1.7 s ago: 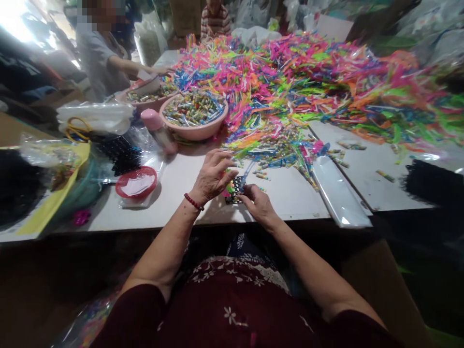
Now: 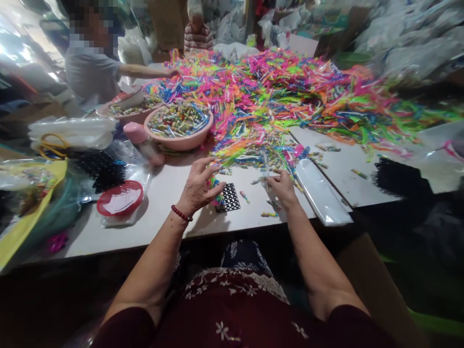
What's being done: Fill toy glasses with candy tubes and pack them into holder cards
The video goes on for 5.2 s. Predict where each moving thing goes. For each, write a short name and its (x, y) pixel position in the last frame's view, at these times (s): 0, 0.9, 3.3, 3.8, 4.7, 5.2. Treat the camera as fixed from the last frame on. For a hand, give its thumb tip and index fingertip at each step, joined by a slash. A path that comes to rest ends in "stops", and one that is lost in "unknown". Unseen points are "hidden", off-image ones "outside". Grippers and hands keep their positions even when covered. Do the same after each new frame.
black perforated holder card with toy glasses: (229, 197) (234, 195) hidden (220, 204) (228, 195) (226, 199)
blue toy glasses: (266, 171) (237, 166) hidden hidden hidden hidden
right hand: (266, 176)/(271, 171) (230, 176)/(228, 174) unknown

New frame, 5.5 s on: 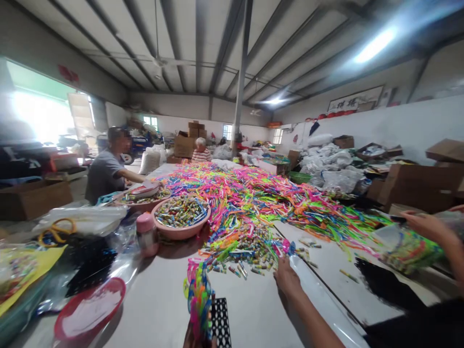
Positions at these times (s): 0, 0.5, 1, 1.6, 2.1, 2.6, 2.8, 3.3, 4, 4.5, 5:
black perforated holder card with toy glasses: (221, 316) (220, 327) (220, 326) (218, 330) (221, 326) (222, 327) (222, 322) (228, 316) (226, 321) (224, 324) (222, 326)
green toy glasses: hidden (266, 265) (232, 281) (214, 295) (212, 291) (211, 300) (207, 292) hidden hidden hidden hidden
blue toy glasses: hidden hidden hidden hidden hidden hidden hidden hidden (263, 254) (256, 262) (230, 281)
right hand: (276, 271)/(271, 262) (271, 275)/(270, 282) (229, 312)/(231, 316) (218, 308)/(217, 309) (217, 302)/(218, 302) stops

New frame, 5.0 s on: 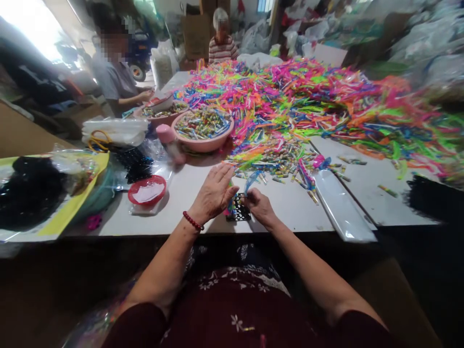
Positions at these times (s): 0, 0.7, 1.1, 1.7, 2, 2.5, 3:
black perforated holder card with toy glasses: (240, 208) (236, 210) (234, 213) (236, 202) (234, 203) (232, 203) (225, 207)
blue toy glasses: (251, 182) (234, 187) (233, 191) hidden hidden hidden hidden
pink toy glasses: hidden (312, 169) (312, 169) (312, 169) (309, 167) (279, 160) (226, 189)
left hand: (238, 186)/(236, 168) (238, 189)/(237, 168) (240, 188)/(243, 172) (221, 185)/(224, 168) (223, 186)/(225, 169) (227, 187)/(225, 170) (227, 189)/(225, 170)
right hand: (242, 198)/(244, 197) (240, 200)/(238, 197) (236, 200)/(234, 196) (252, 192)/(251, 185) (315, 179)/(318, 173) (270, 186)/(270, 184) (230, 202)/(226, 201)

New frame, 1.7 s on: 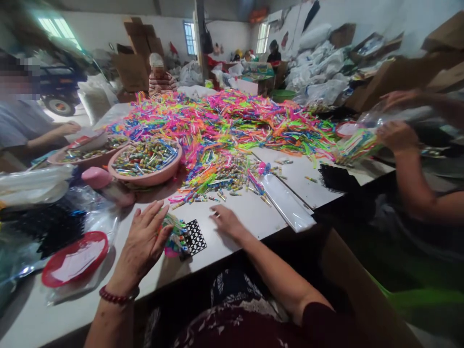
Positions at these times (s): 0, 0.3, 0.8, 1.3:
black perforated holder card with toy glasses: (192, 238) (190, 240) (187, 242) (184, 247)
pink toy glasses: (254, 183) (253, 179) (223, 183) (178, 228)
right hand: (212, 216)/(210, 210) (262, 187)/(263, 181) (226, 206)/(227, 203) (191, 236)/(187, 236)

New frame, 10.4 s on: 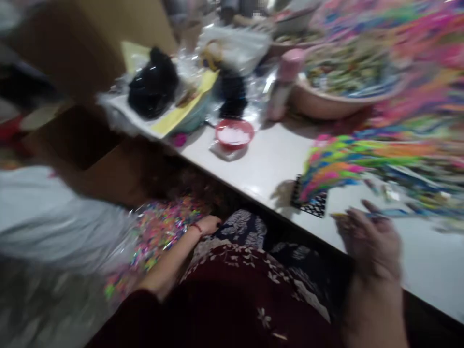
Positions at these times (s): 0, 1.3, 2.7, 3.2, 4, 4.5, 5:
black perforated holder card with toy glasses: (310, 197) (334, 199) (334, 210) (340, 206) (353, 199) (359, 200) (348, 197)
blue toy glasses: (384, 214) (337, 186) hidden hidden hidden hidden hidden
green toy glasses: hidden hidden hidden hidden (384, 198) (344, 197) (331, 186)
left hand: (225, 228)/(224, 229) (391, 197)/(434, 170) (357, 197)/(342, 189) unknown
right hand: (354, 212)/(367, 205) (327, 200)/(327, 198) unknown

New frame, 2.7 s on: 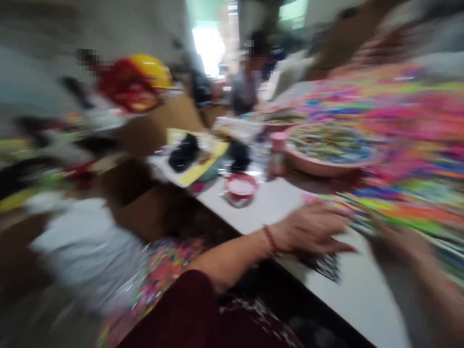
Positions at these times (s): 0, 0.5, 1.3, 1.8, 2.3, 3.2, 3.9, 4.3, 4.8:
black perforated holder card with toy glasses: (325, 265) (325, 261) (326, 253) (326, 253) (327, 251) (341, 236) (337, 239) (339, 240) (340, 243)
green toy glasses: hidden hidden (374, 257) (338, 252) (326, 240) hidden hidden hidden hidden
orange toy glasses: hidden hidden hidden hidden hidden (408, 212) (360, 207) (324, 210) hidden

